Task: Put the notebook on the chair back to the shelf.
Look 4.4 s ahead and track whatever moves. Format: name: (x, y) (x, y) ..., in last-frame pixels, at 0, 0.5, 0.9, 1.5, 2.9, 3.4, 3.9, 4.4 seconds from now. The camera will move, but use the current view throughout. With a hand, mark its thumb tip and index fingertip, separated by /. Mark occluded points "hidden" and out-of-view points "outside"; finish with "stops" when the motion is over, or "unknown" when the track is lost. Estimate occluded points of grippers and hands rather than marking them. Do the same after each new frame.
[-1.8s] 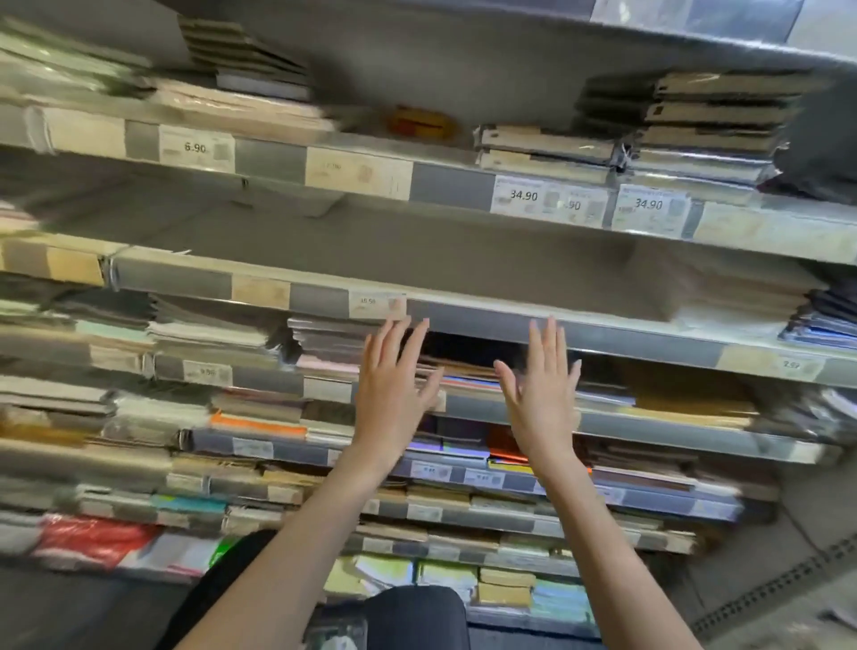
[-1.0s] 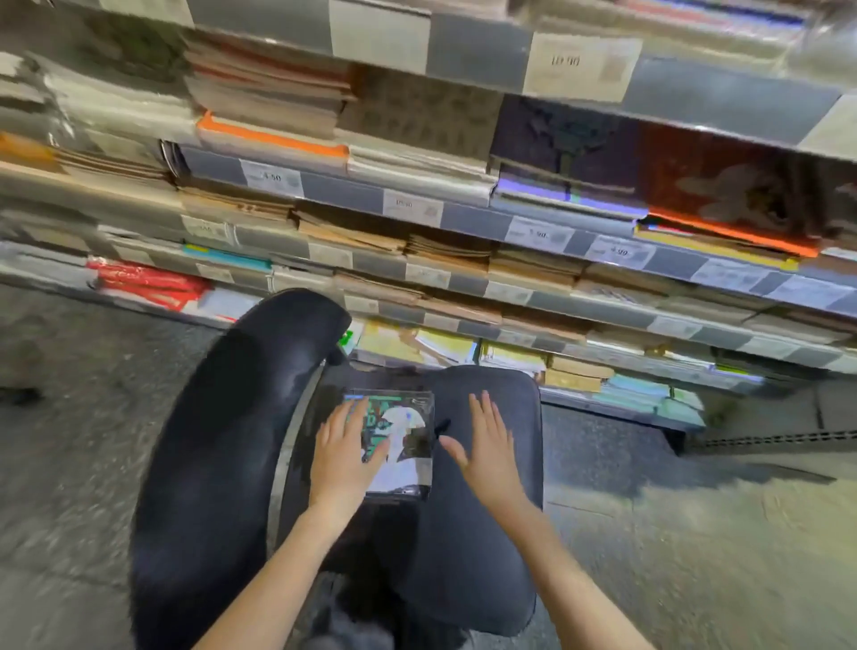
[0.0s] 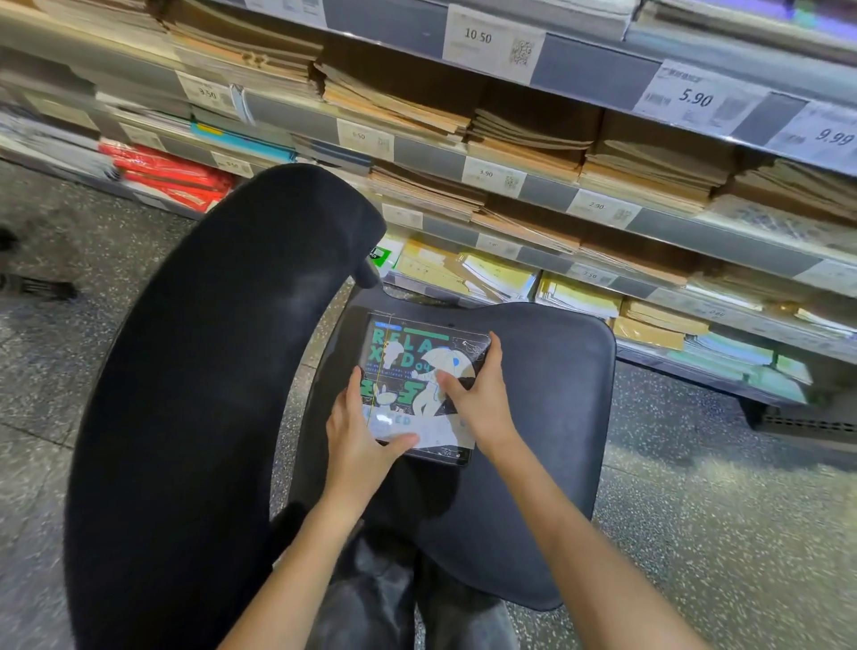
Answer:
black wrapped notebooks with white cartoon cover: (419, 389) (473, 344) hidden hidden hidden hidden hidden hidden
left hand: (416, 436)/(356, 366) (454, 400)/(384, 313) (524, 256)/(400, 76) unknown
right hand: (442, 373)/(484, 330) (480, 322)/(548, 270) (603, 90)/(735, 4) unknown

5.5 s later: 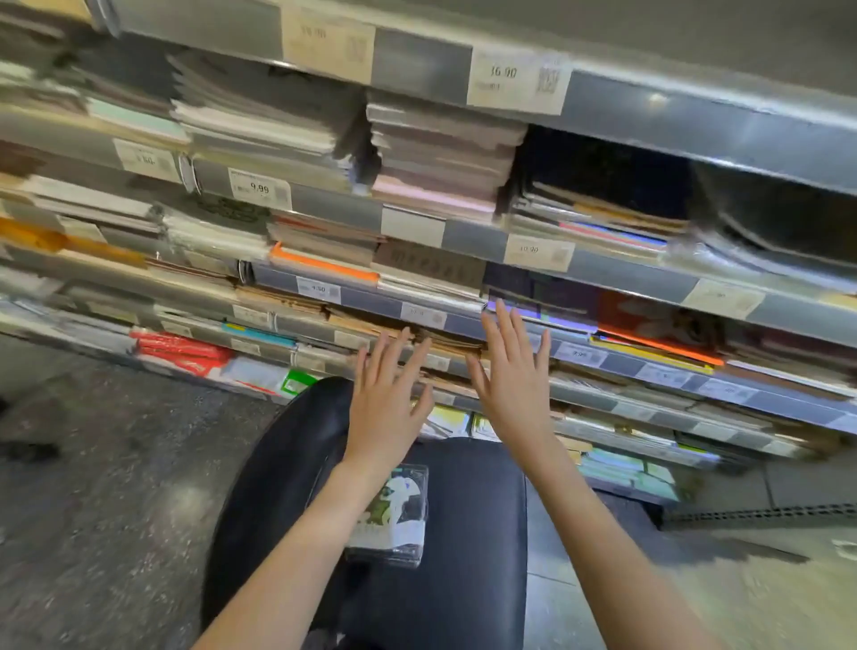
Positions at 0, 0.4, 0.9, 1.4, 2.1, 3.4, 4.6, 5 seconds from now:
black wrapped notebooks with cream cartoon cover: (388, 513) (388, 513) (388, 513) (376, 476) (379, 483) (534, 207) outside hidden
left hand: (430, 379)/(427, 336) (398, 470)/(394, 430) (369, 534)/(355, 495) (382, 560)/(352, 502) (381, 551)/(361, 489) (473, 315)/(445, 185) unknown
right hand: (470, 352)/(484, 318) (437, 446)/(447, 420) (410, 484)/(426, 454) (399, 492)/(419, 455) (409, 488)/(428, 452) (546, 206)/(614, 112) unknown

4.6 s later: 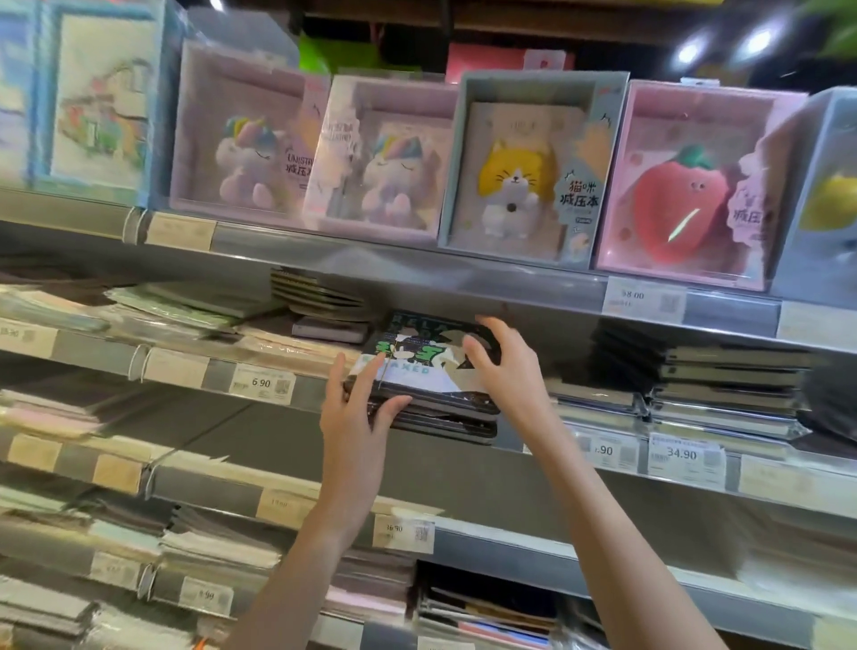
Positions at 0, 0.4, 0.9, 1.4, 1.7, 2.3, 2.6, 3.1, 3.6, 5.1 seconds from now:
black wrapped notebooks with cream cartoon cover: (431, 365) (428, 364) (449, 357) stops
left hand: (405, 392)/(390, 347) (424, 376)/(388, 330) (432, 330)/(417, 292) (410, 411)/(407, 370) (399, 472)/(396, 425) (380, 616)/(379, 560) outside outside outside outside
right hand: (466, 335)/(474, 313) (439, 382)/(455, 340) (459, 336)/(485, 298) (475, 399)/(492, 371) (464, 443)/(484, 406) (430, 580)/(447, 535) outside/(424, 620) outside outside outside

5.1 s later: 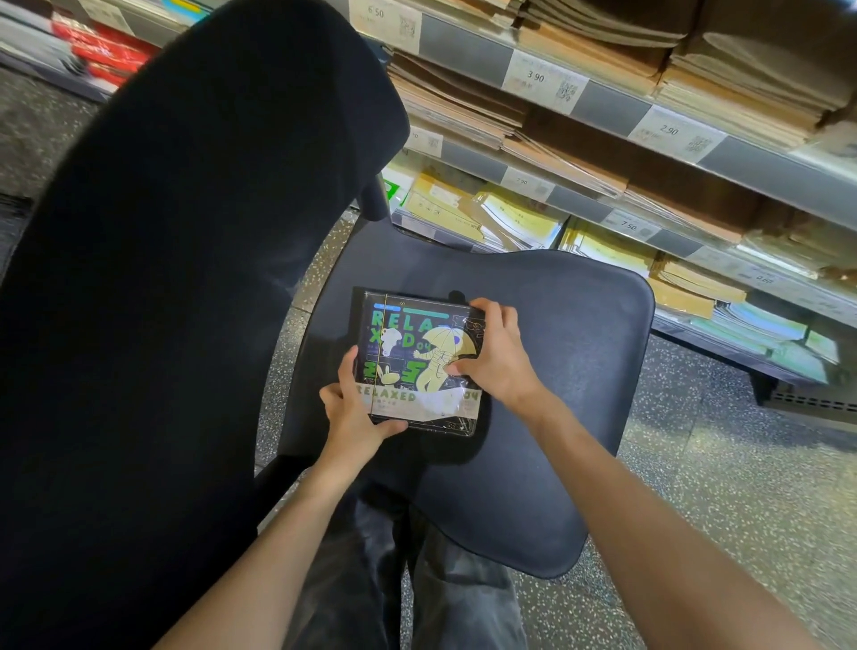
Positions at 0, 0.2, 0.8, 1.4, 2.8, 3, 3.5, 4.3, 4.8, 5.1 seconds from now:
black wrapped notebooks with yellow-green cartoon cover: (419, 362) (429, 360) (567, 219) hidden hidden hidden hidden hidden hidden hidden
left hand: (404, 426)/(355, 348) (412, 425)/(360, 341) (486, 342)/(417, 197) unknown
right hand: (446, 367)/(470, 303) (455, 344)/(479, 298) (590, 218)/(655, 141) unknown

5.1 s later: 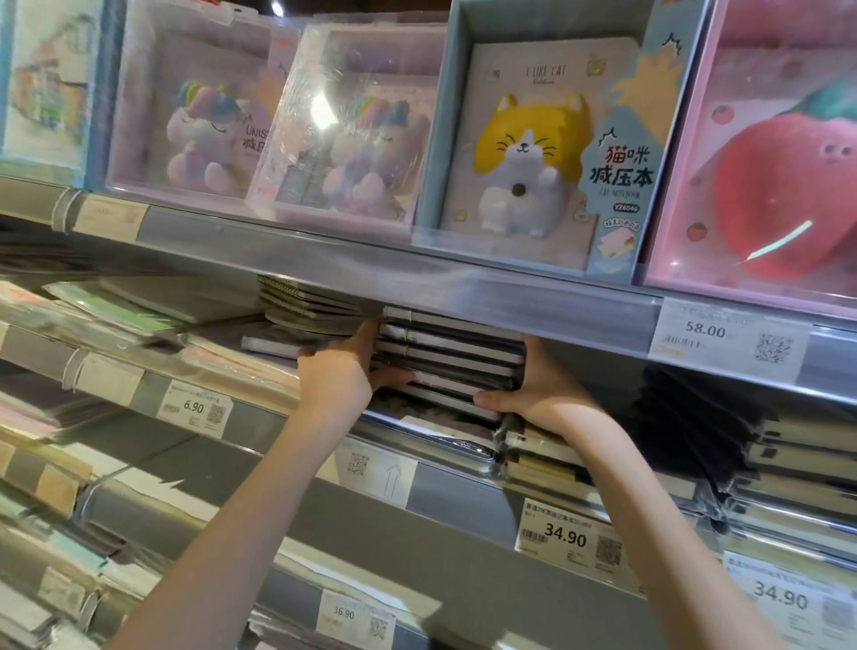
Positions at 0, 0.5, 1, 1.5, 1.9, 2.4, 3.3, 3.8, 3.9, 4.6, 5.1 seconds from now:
black wrapped notebooks with cream cartoon cover: (445, 381) (446, 386) (442, 384) (442, 386) (438, 382) (432, 376) (429, 386) (430, 390) (429, 389) (424, 394) (422, 390)
black wrapped notebooks with yellow-green cartoon cover: (451, 338) (453, 341) (444, 340) (446, 340) (444, 337) (441, 336) (426, 339) stops
left hand: (410, 362)/(378, 309) (419, 362)/(379, 315) (395, 373)/(360, 325) (396, 367)/(368, 298) (398, 370)/(370, 297) (396, 360)/(362, 304) (369, 379)/(332, 328) (381, 390)/(346, 348) (380, 384)/(343, 342) (363, 385)/(334, 342) (369, 395)/(335, 357)
right hand: (466, 394)/(500, 328) (473, 396)/(501, 327) (476, 402)/(497, 330) (473, 396)/(496, 325) (478, 413)/(500, 323) (478, 405)/(492, 335) (472, 417)/(511, 316) (476, 420)/(515, 330) (484, 426)/(516, 337) (481, 435)/(490, 429) (469, 439)/(469, 385)

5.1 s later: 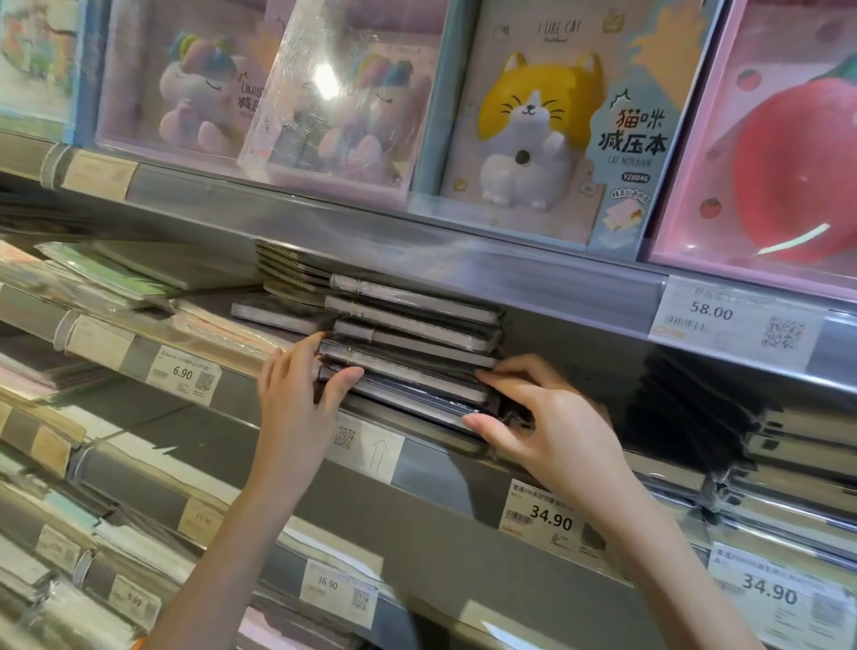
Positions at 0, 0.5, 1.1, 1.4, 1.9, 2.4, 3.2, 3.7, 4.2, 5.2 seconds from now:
black wrapped notebooks with cream cartoon cover: (408, 362) (419, 366) (425, 370) (422, 368) (426, 369) (429, 370) (434, 372) (430, 370) (444, 379) (444, 379)
black wrapped notebooks with yellow-green cartoon cover: (414, 312) (425, 318) (424, 318) (422, 322) (421, 319) (431, 322) (429, 320) (423, 320) (431, 321) (431, 321)
left hand: (358, 368)/(326, 329) (359, 367)/(343, 341) (365, 351)/(335, 330) (372, 352)/(340, 329) (362, 338)/(326, 323) (367, 340)/(329, 306) (358, 309)/(354, 276) (363, 316)/(332, 274) (409, 359)/(362, 306) (521, 424)/(527, 409)
right hand: (457, 417)/(462, 363) (461, 424)/(480, 394) (460, 409)/(502, 330) (464, 420)/(496, 370) (489, 383)/(506, 348) (500, 375)/(497, 339) (480, 380)/(523, 298) (473, 396)/(514, 304) (528, 423)/(551, 333) (601, 480)/(602, 433)

